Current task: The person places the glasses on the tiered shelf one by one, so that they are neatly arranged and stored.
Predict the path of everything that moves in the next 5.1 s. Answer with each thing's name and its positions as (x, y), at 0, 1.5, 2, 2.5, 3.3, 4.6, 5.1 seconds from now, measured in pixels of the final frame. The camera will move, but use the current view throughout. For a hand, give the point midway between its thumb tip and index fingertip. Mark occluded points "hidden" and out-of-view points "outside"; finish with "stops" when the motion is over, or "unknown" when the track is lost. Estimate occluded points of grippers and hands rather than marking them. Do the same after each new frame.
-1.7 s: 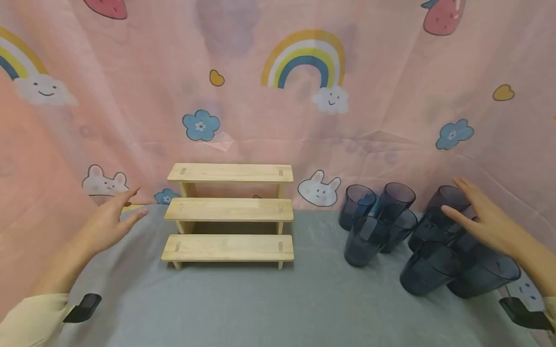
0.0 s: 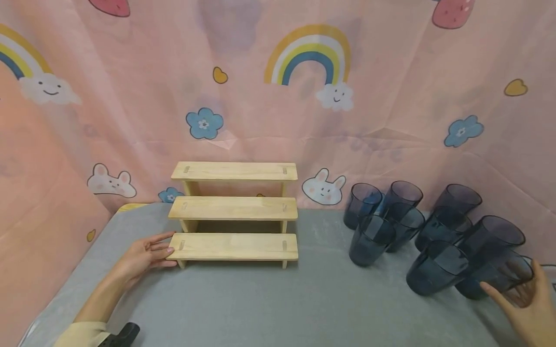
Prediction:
dark translucent glass: (493, 277) hidden hidden (486, 213) (396, 190) (261, 157) (219, 150)

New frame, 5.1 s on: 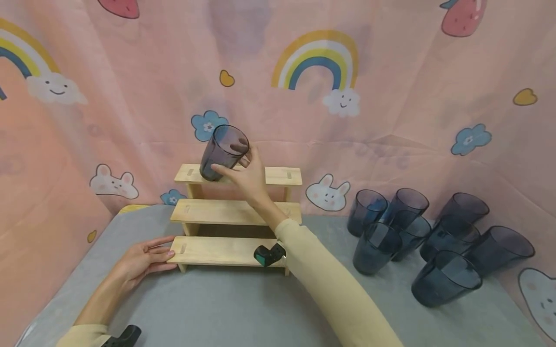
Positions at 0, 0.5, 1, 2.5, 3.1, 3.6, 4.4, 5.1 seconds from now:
dark translucent glass: (223, 152) (198, 146) (186, 147) stops
right hand: (235, 152) (213, 143) (202, 144) (255, 179) (331, 207) (406, 226) (465, 257) (460, 270)

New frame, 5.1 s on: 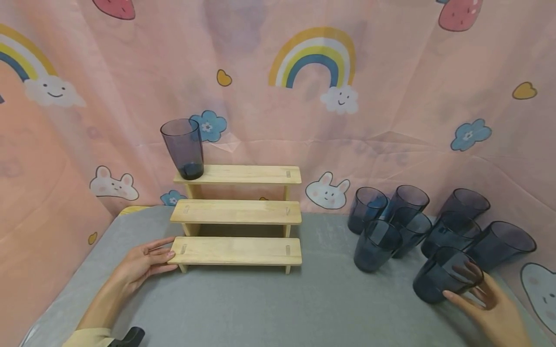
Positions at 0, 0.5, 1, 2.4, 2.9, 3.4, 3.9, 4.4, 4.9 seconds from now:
dark translucent glass: (447, 276) (450, 274) hidden (351, 171) (307, 162) (278, 154) (261, 148) (247, 148) (240, 149)

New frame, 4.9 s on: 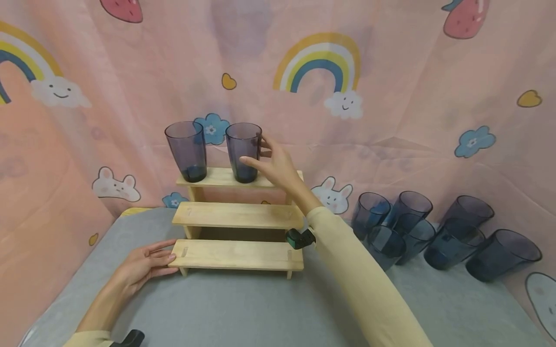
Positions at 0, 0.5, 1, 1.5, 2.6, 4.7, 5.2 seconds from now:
dark translucent glass: (503, 254) (503, 254) (503, 254) (503, 254) (504, 254) hidden (469, 180)
right hand: (256, 144) (257, 143) (283, 144) (358, 161) (528, 242) unknown

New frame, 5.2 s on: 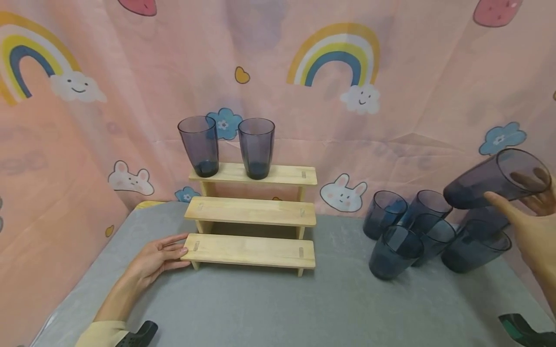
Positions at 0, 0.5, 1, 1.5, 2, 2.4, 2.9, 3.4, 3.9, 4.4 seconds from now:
dark translucent glass: (496, 180) (433, 168) (382, 159) (336, 151) (313, 150) (310, 151) stops
right hand: (520, 180) (451, 168) (397, 158) (352, 149) (327, 145) (323, 143) (320, 142) (320, 143) (349, 150) (426, 164)

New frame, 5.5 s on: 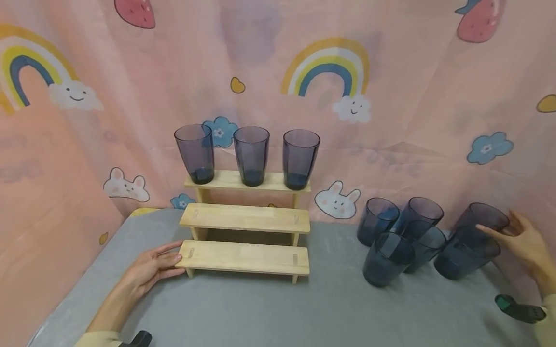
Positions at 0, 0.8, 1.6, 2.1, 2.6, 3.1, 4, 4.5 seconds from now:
dark translucent glass: (480, 223) (478, 221) (476, 197) (474, 167) (433, 156) (372, 154) (269, 180) (228, 192)

